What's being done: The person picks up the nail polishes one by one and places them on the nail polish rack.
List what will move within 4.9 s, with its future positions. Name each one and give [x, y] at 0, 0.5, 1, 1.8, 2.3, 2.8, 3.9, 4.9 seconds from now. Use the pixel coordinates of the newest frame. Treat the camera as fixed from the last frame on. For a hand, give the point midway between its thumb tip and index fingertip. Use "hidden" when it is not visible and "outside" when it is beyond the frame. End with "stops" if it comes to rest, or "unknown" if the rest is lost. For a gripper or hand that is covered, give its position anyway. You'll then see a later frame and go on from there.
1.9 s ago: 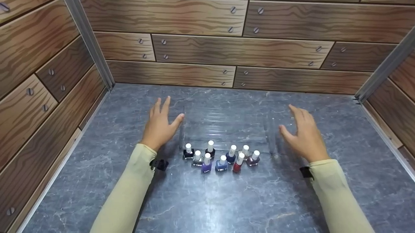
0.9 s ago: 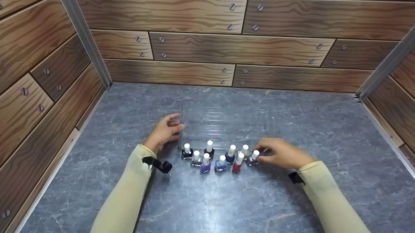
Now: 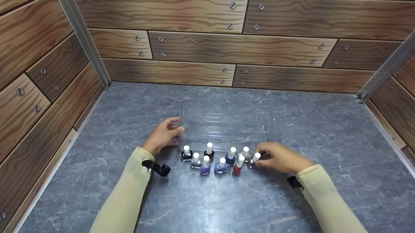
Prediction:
dark plum nail polish bottle: [254, 161] [254, 161] [254, 161] [268, 151] [280, 115] [271, 108] [265, 114] [265, 114]
right hand: [260, 165] [261, 165] [261, 164] [273, 156] [286, 120] [277, 112] [277, 112] [266, 136]

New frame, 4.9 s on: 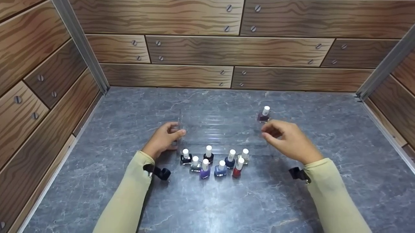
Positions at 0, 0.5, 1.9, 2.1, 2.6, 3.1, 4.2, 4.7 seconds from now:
clear pale gold nail polish bottle: [244, 156] [244, 156] [244, 156] [247, 158] [247, 158] [248, 158] [250, 157] [255, 142]
right hand: [266, 137] [260, 143] [250, 156] [251, 158] [251, 160] [253, 161] [254, 159] [260, 146]

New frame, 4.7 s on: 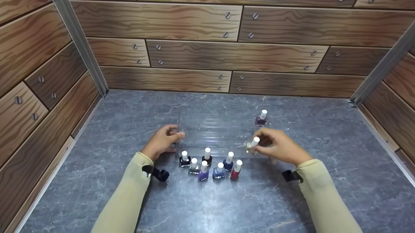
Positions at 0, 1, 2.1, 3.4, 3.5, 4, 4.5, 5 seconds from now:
clear pale gold nail polish bottle: [252, 145] [258, 124] [234, 116] [225, 117] stops
right hand: [257, 148] [263, 126] [242, 119] [250, 117] [257, 119] [259, 128] [254, 135] [249, 144]

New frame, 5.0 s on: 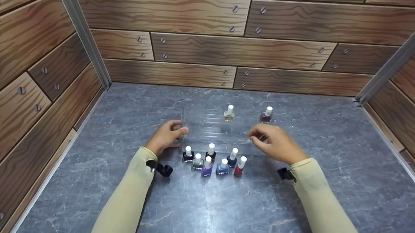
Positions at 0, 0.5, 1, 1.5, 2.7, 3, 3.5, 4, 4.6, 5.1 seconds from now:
red nail polish bottle: [240, 168] [240, 168] [242, 166] [246, 159] [247, 156] [247, 156] [247, 156] [246, 156] [250, 155] [244, 117]
right hand: [254, 141] [247, 164] [247, 164] [250, 159] [252, 160] [252, 160] [251, 159] [251, 159] [253, 158] [247, 123]

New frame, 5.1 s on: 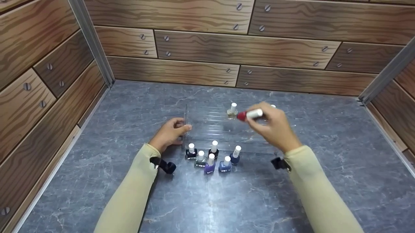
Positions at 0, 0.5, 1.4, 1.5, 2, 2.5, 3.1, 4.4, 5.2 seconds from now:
red nail polish bottle: [248, 115] [210, 102] [199, 108] stops
right hand: [250, 121] [214, 108] [205, 111] [205, 111] [223, 108] [267, 124] [265, 141] [247, 156] [237, 159]

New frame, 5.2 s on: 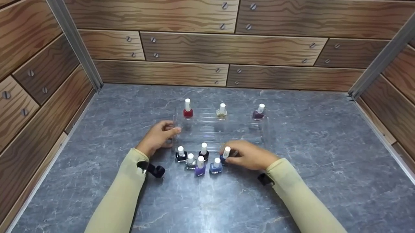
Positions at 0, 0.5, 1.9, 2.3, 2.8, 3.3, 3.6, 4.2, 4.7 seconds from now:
navy blue nail polish bottle: [224, 156] [225, 157] [229, 157] [233, 156] [235, 154] [237, 143] [243, 134] [258, 117] [263, 117]
right hand: [228, 160] [230, 161] [234, 162] [238, 161] [239, 158] [242, 149] [246, 139] [261, 121] [267, 120]

